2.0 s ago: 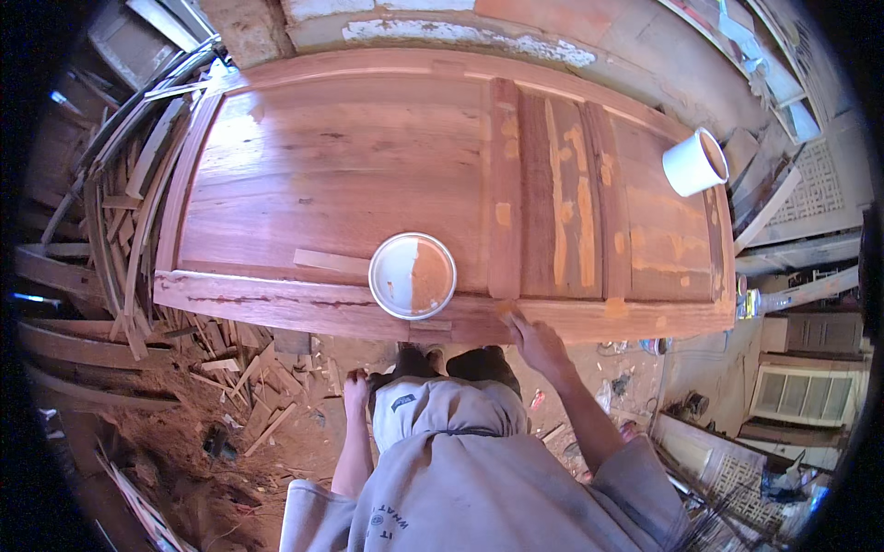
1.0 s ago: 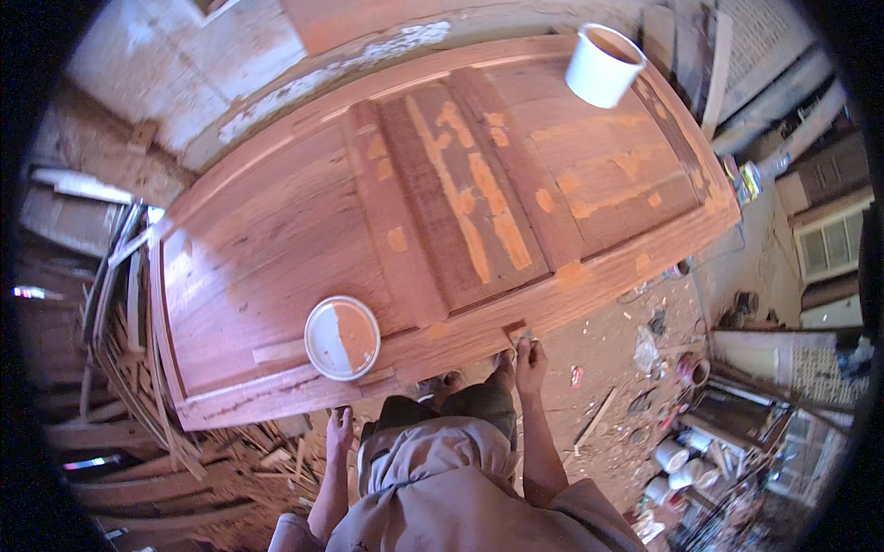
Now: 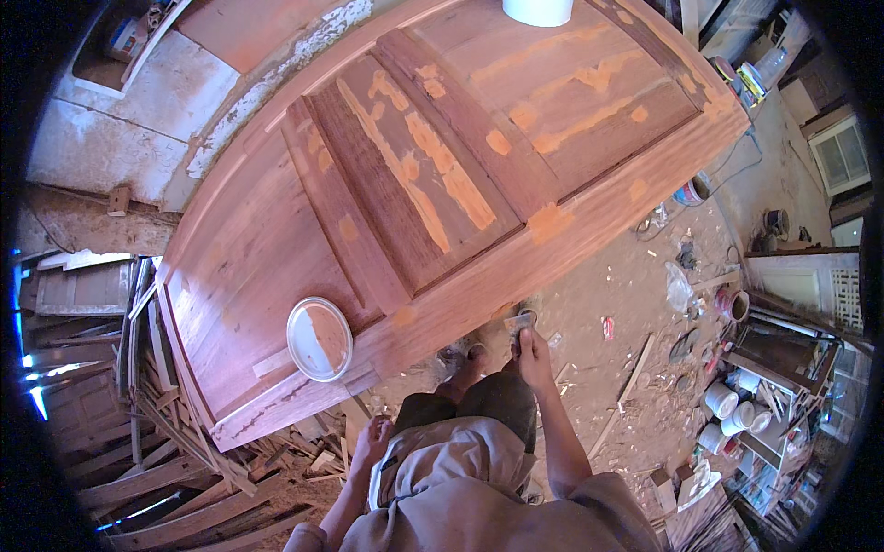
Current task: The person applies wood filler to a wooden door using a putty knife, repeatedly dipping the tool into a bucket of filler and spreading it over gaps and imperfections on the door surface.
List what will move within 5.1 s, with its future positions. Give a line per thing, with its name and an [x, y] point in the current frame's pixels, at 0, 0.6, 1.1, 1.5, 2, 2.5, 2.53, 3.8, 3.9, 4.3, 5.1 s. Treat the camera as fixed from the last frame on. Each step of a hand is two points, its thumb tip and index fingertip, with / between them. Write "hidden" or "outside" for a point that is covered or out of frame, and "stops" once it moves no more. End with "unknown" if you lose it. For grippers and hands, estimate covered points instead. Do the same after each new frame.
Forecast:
metal putty knife: [524, 331] [514, 318] [531, 338] [608, 331] [553, 268] [493, 324] [491, 327] outside outside outside outside
left hand: [389, 423]/[387, 420] [387, 430]/[387, 427] [392, 424]/[392, 423] [443, 442]/[443, 438] [472, 465]/[473, 462] [461, 400]/[463, 398] [458, 392]/[461, 390] [587, 354]/[590, 355] [587, 356]/[589, 356] [582, 343]/[583, 344] [575, 345]/[576, 346]
right hand: [523, 334]/[518, 345] [506, 312]/[504, 314] [523, 342]/[535, 332] [599, 336]/[609, 311] [563, 282]/[542, 253] [503, 328]/[484, 301] [501, 328]/[482, 302] outside outside outside outside

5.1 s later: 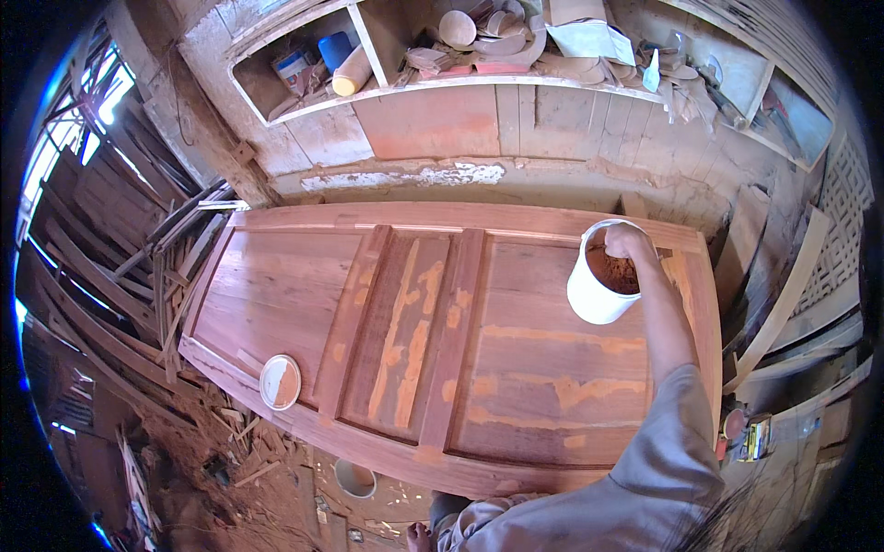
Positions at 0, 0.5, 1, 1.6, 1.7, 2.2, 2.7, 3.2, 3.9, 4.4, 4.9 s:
metal putty knife: [606, 248] hidden hidden [608, 250] [605, 251] [630, 259] [618, 260] [614, 261] [640, 278] [596, 338] [514, 470]
right hand: [613, 247]/[614, 247] [626, 256]/[624, 257] [629, 250]/[629, 252] [616, 254]/[612, 254] [615, 252]/[615, 252] [645, 264]/[634, 262] [627, 263]/[632, 261] [624, 259]/[628, 268] [644, 296]/[653, 288] [602, 361]/[605, 345] [510, 476]/[513, 474]

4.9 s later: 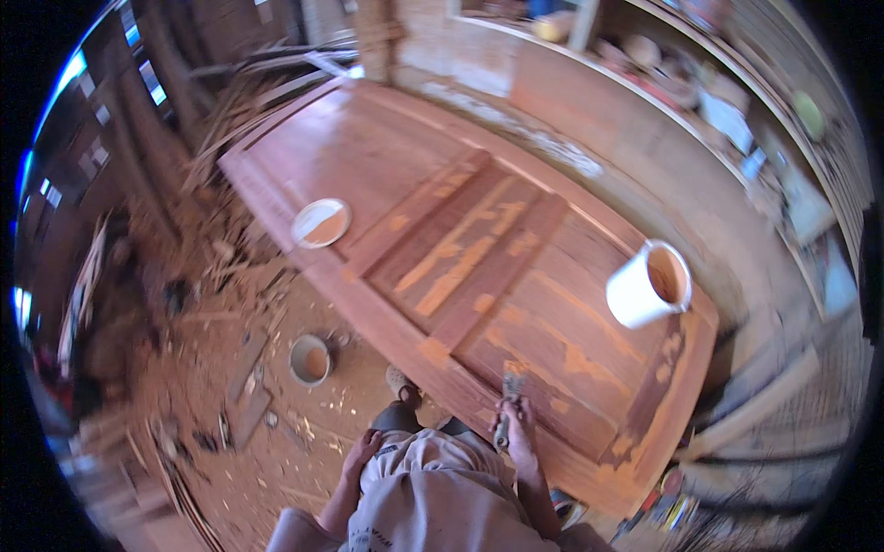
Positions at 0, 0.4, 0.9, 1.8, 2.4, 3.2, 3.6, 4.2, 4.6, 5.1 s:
metal putty knife: [510, 400] [523, 374] [418, 349] [353, 282] [356, 226] [307, 269] [307, 272] [311, 287] [308, 284] [325, 281]
round white lid with orange filler: [320, 224] [320, 224] [320, 224] [332, 228] [365, 219] stops
left hand: [374, 430]/[374, 431] [377, 444]/[373, 437] [317, 408]/[319, 411] [324, 241]/[314, 229] [291, 246]/[293, 238] [225, 242]/[224, 241] [232, 227]/[233, 226] [243, 243]/[242, 242] [247, 244]/[247, 243] [239, 258]/[239, 258]
right hand: [503, 404]/[506, 404] [530, 369]/[527, 362] [432, 342]/[420, 341] [365, 275]/[353, 277] [365, 224]/[358, 222] [297, 273]/[312, 267] [297, 275]/[312, 271] [301, 291]/[316, 285] [298, 288]/[311, 281] [318, 282]/[329, 281]

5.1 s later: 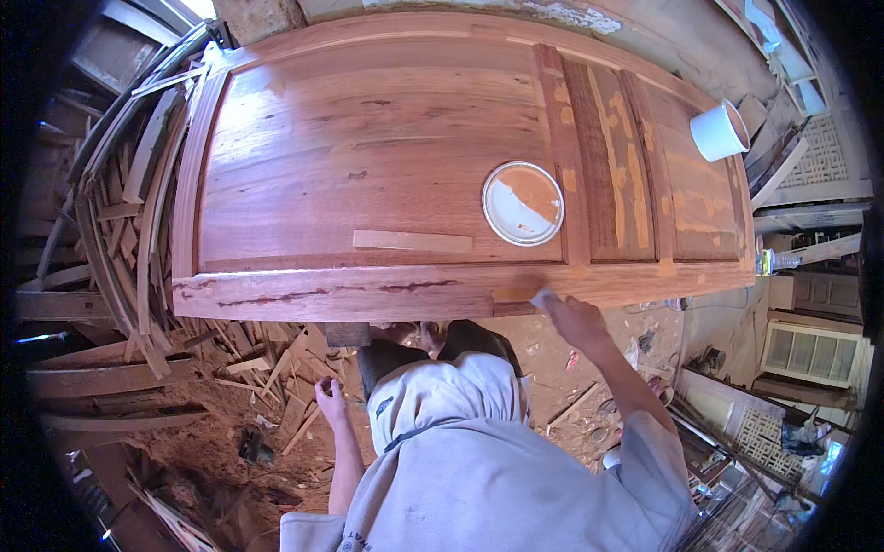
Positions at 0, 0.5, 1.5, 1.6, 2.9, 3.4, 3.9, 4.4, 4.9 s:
metal putty knife: [548, 304] [504, 311] [537, 308] [537, 309] [507, 312] [526, 319] [541, 303] [499, 308] [566, 304]
left hand: [333, 380]/[329, 379] [325, 364]/[322, 364] [341, 372]/[340, 371] [343, 373]/[341, 372] [332, 377]/[330, 376] [338, 382]/[336, 380] [341, 372]/[340, 371] [344, 380]/[343, 377] [344, 392]/[342, 390]
right hand: [550, 312]/[546, 299] [500, 328]/[505, 309] [532, 319]/[537, 301] [533, 317]/[538, 301] [504, 322]/[507, 303] [522, 328]/[526, 308] [535, 322]/[537, 301] [507, 321]/[499, 300] [569, 312]/[562, 299]

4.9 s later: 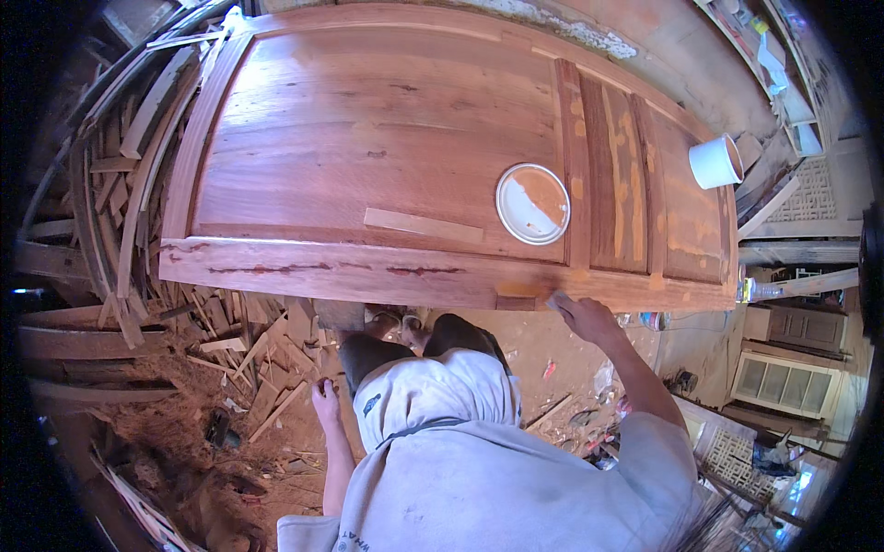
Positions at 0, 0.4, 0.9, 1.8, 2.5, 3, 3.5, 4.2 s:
metal putty knife: [562, 304] [514, 321] [500, 315] [505, 306] [499, 324] [500, 310] [505, 313] [496, 306]
left hand: [326, 379]/[324, 378] [317, 374]/[315, 373] [317, 366]/[317, 366] [320, 362]/[319, 360] [320, 358]/[318, 359] [324, 362]/[323, 362] [321, 367]/[320, 366] [322, 360]/[321, 359]
right hand: [565, 312]/[558, 299] [514, 334]/[513, 314] [493, 326]/[498, 304] [507, 319]/[504, 302] [492, 338]/[497, 314] [504, 325]/[497, 304] [499, 329]/[500, 310] [502, 322]/[498, 300]

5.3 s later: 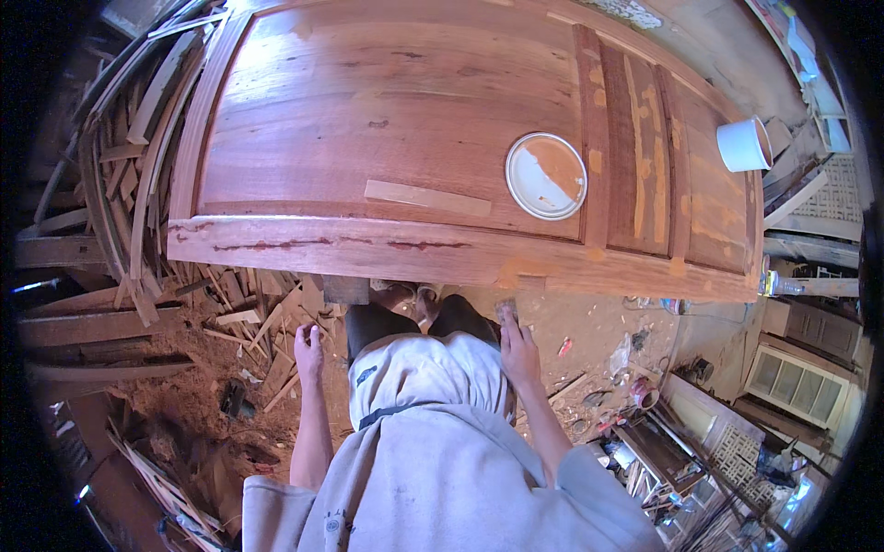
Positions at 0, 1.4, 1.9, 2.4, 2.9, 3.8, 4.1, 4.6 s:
metal putty knife: [507, 316] [502, 289] [530, 301] [529, 295] [539, 301] [531, 287] [581, 296] [544, 309]
left hand: [315, 326]/[313, 325] [330, 332]/[330, 330] [330, 335]/[329, 334] [324, 306]/[324, 304] [336, 314]/[335, 312] [336, 324]/[337, 322] [338, 332]/[337, 329] [328, 326]/[329, 323]
right hand: [506, 330]/[511, 304] [506, 304]/[503, 284] [526, 316]/[528, 291] [517, 314]/[525, 288] [531, 312]/[538, 287] [534, 305]/[527, 285] [580, 306]/[576, 288] [538, 321]/[548, 296]

